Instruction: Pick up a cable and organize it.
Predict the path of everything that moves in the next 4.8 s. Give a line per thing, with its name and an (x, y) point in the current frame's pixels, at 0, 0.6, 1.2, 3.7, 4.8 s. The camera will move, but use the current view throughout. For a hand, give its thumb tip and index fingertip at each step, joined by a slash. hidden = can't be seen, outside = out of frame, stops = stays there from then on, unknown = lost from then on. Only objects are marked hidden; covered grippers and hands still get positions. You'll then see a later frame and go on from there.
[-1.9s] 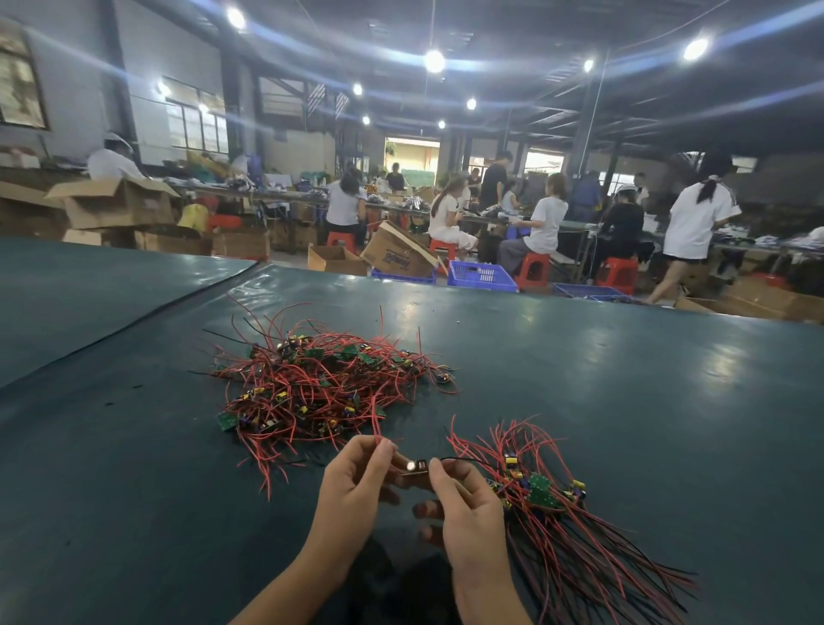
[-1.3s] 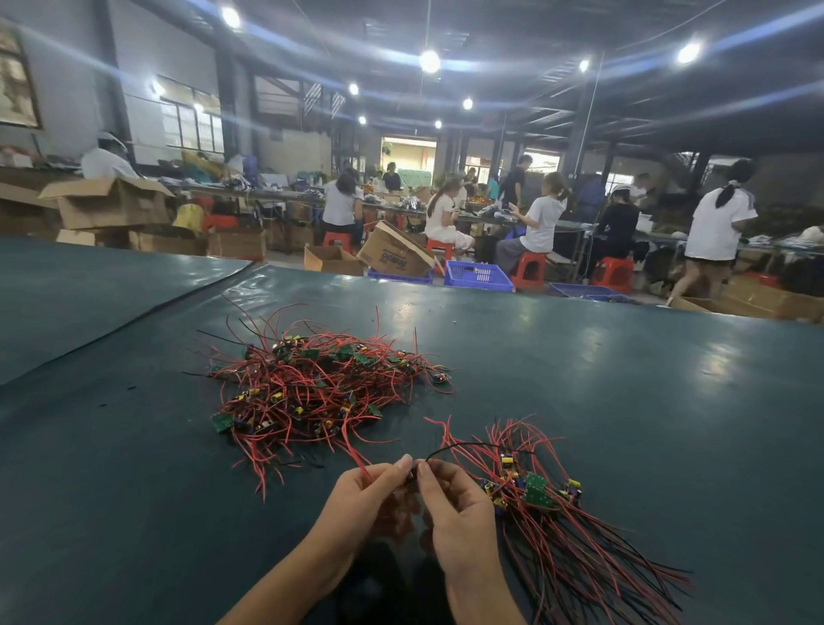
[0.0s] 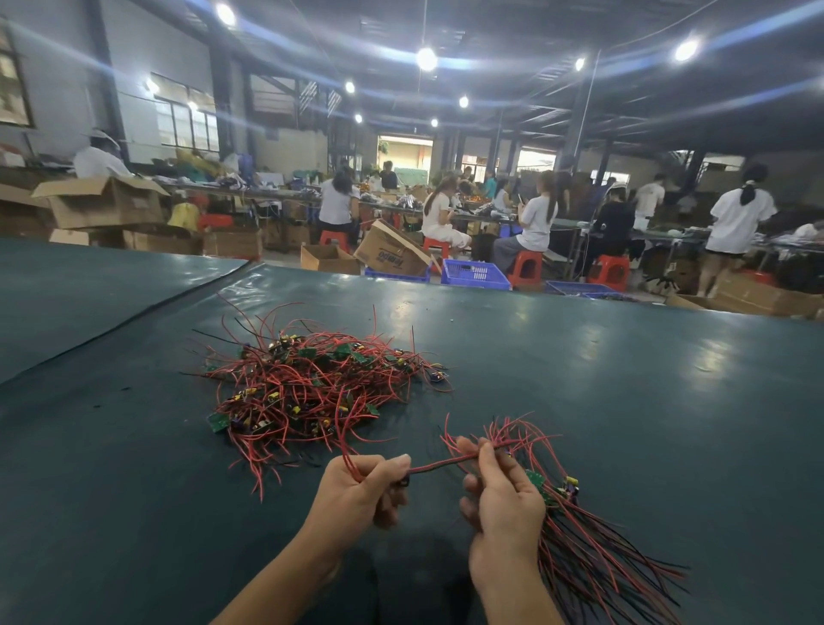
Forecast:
left hand: (405, 457)/(403, 499) (425, 468)/(402, 517) (401, 449)/(409, 486) (426, 485)/(431, 506) (416, 460)/(411, 503)
right hand: (476, 445)/(471, 445) (508, 452)/(501, 460) (466, 434)/(435, 443) (426, 457)/(402, 460) (409, 463)/(390, 477)

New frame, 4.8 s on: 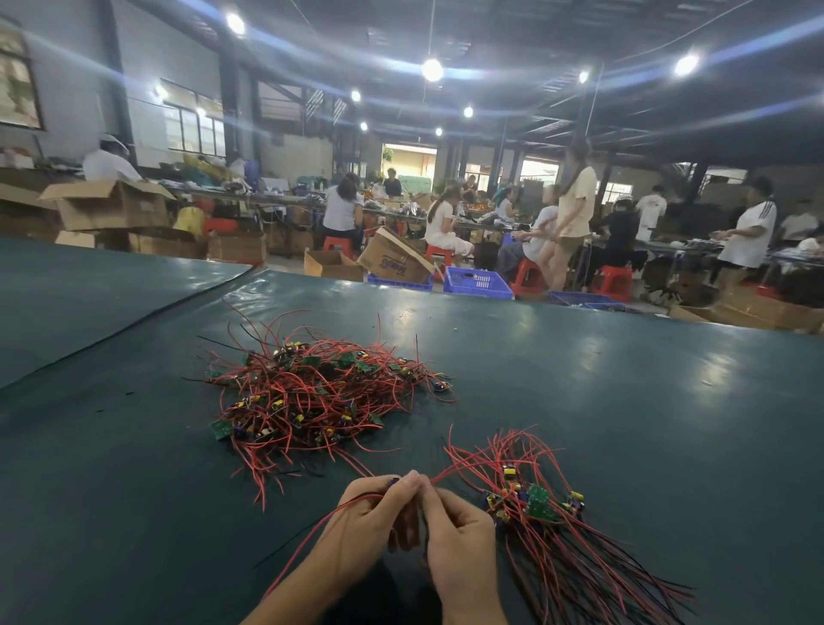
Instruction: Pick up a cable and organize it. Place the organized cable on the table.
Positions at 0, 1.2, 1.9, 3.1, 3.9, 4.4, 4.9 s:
small circuit board with red and black wires: (404, 486) (415, 504) (460, 462) hidden hidden hidden hidden
small circuit board with red and black wires: hidden hidden hidden hidden (291, 423) (401, 450) (431, 479)
left hand: (422, 473)/(416, 517) (398, 452)/(412, 511) (450, 524)/(436, 520) (307, 449)/(304, 414) (299, 424)/(295, 409) (401, 485)/(411, 473) (422, 495)/(414, 499)
right hand: (414, 476)/(395, 490) (448, 466)/(425, 533) (444, 470)/(456, 472) (429, 497)/(427, 470) (430, 501)/(427, 482) (427, 479)/(401, 493) (431, 485)/(429, 484)

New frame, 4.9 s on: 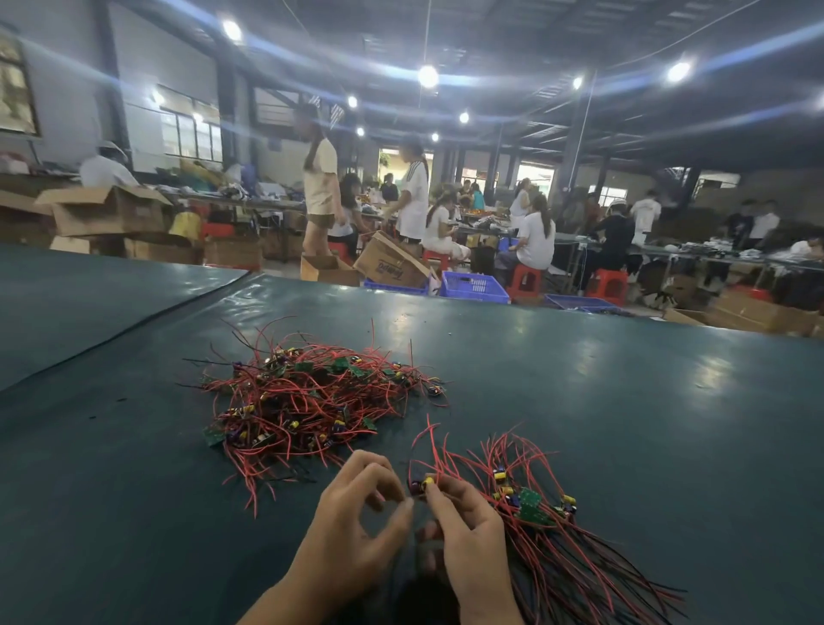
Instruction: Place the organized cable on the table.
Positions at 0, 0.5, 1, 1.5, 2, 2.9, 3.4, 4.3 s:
small circuit board with red and black wires: (422, 485) (413, 499) (425, 488) (411, 494) (413, 504) (409, 502) (402, 500) (340, 446)
left hand: (413, 501)/(404, 504) (404, 480)/(404, 502) (393, 477)/(400, 489) (412, 481)/(406, 524) (419, 489)/(407, 546) (424, 485)/(406, 544) (414, 482)/(396, 542) (345, 431)/(330, 487)
right hand: (422, 491)/(420, 489) (415, 501)/(410, 506) (438, 485)/(433, 493) (414, 489)/(405, 488) (416, 486)/(399, 512) (440, 475)/(430, 482) (493, 454)/(474, 459) (564, 463)/(543, 464)

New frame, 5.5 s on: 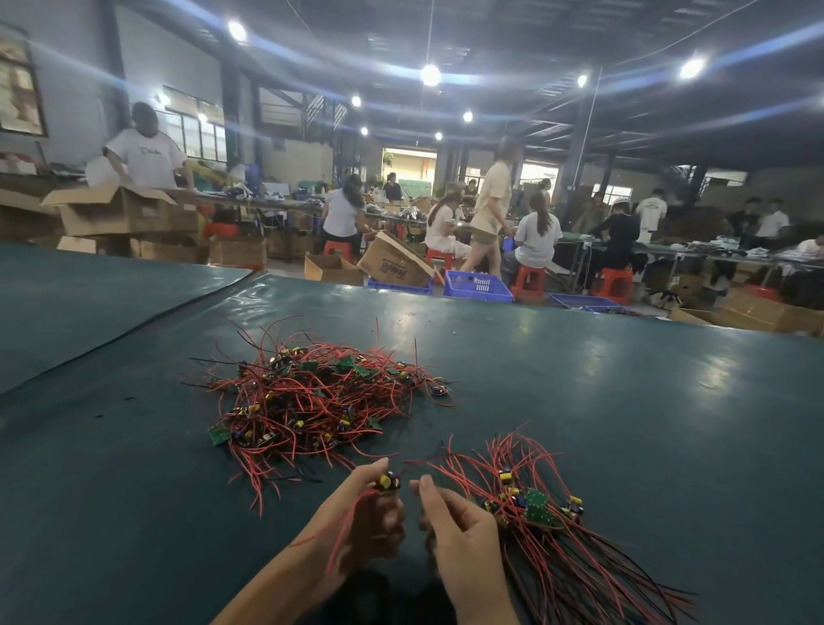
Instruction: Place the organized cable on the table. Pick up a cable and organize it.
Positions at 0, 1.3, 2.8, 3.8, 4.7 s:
small circuit board with red and black wires: (388, 481) (400, 489) (389, 478) (504, 485) (508, 479)
left hand: (397, 459)/(389, 505) (412, 475)/(411, 532) (397, 458)/(392, 515) (370, 466)/(354, 472) (337, 446)/(343, 453)
right hand: (417, 479)/(400, 493) (414, 482)/(411, 481) (489, 458)/(471, 467) (520, 485)/(475, 497) (508, 475)/(449, 482)

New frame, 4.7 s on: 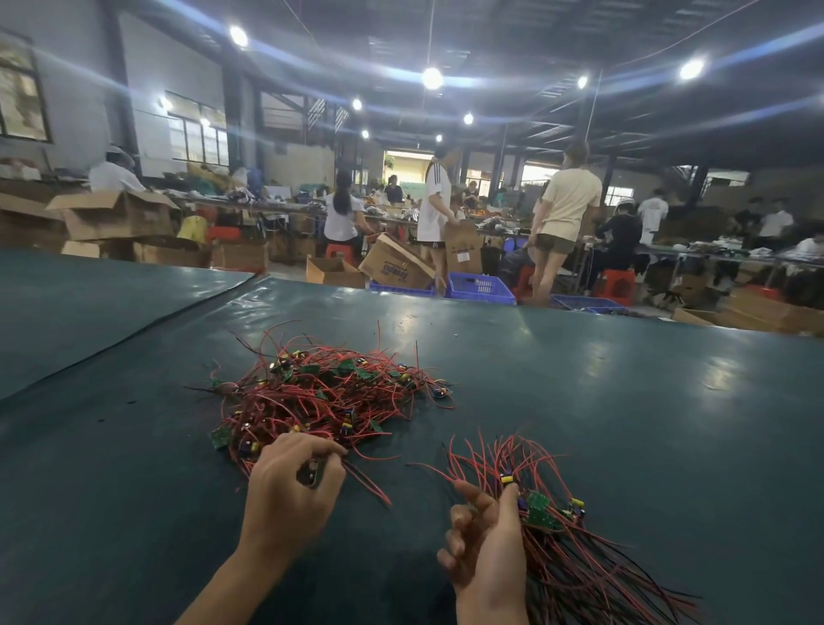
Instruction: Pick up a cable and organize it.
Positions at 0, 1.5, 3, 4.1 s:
small circuit board with red and black wires: (308, 469) (381, 458) (422, 492) (414, 500)
left hand: (338, 449)/(344, 456) (373, 449)/(394, 445) (418, 487)/(425, 499) (423, 486)/(406, 529)
right hand: (509, 477)/(450, 485) (403, 497)/(412, 502) (434, 480)/(423, 489) (512, 466)/(486, 467)

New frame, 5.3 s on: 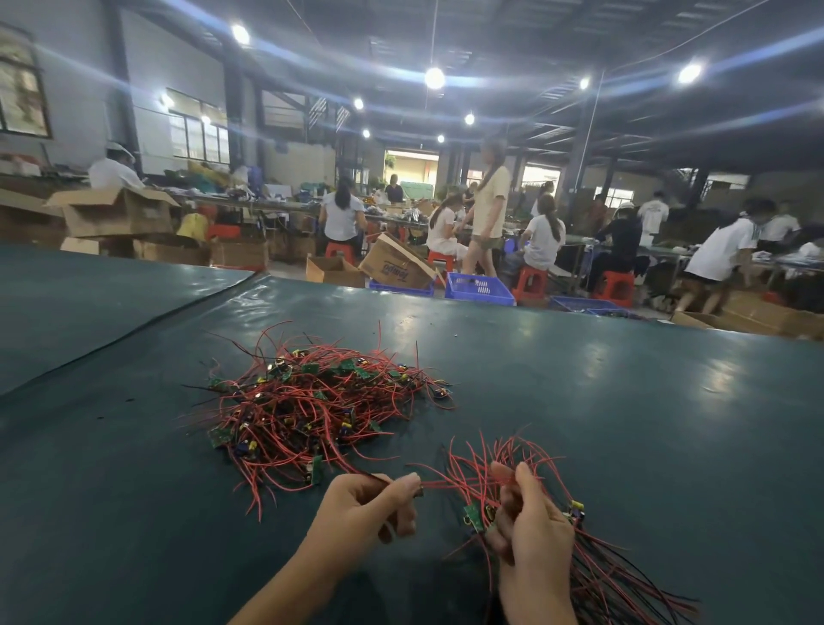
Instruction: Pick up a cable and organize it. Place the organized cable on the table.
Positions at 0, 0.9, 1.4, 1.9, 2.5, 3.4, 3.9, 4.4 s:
small circuit board with red and black wires: (413, 491) (410, 512) (424, 498) (414, 489) (414, 493) (398, 465) (414, 500) (507, 488)
left hand: (429, 473)/(414, 526) (404, 464)/(445, 515) (429, 533)/(431, 523) (409, 468)/(426, 506) (428, 491)/(407, 544) (403, 456)/(400, 512) (414, 468)/(431, 544) (358, 457)/(357, 464)
right hand: (514, 462)/(483, 471) (419, 483)/(389, 510) (436, 479)/(429, 495) (430, 476)/(418, 493) (505, 461)/(496, 467) (517, 456)/(493, 461) (422, 474)/(385, 529) (513, 473)/(467, 477)

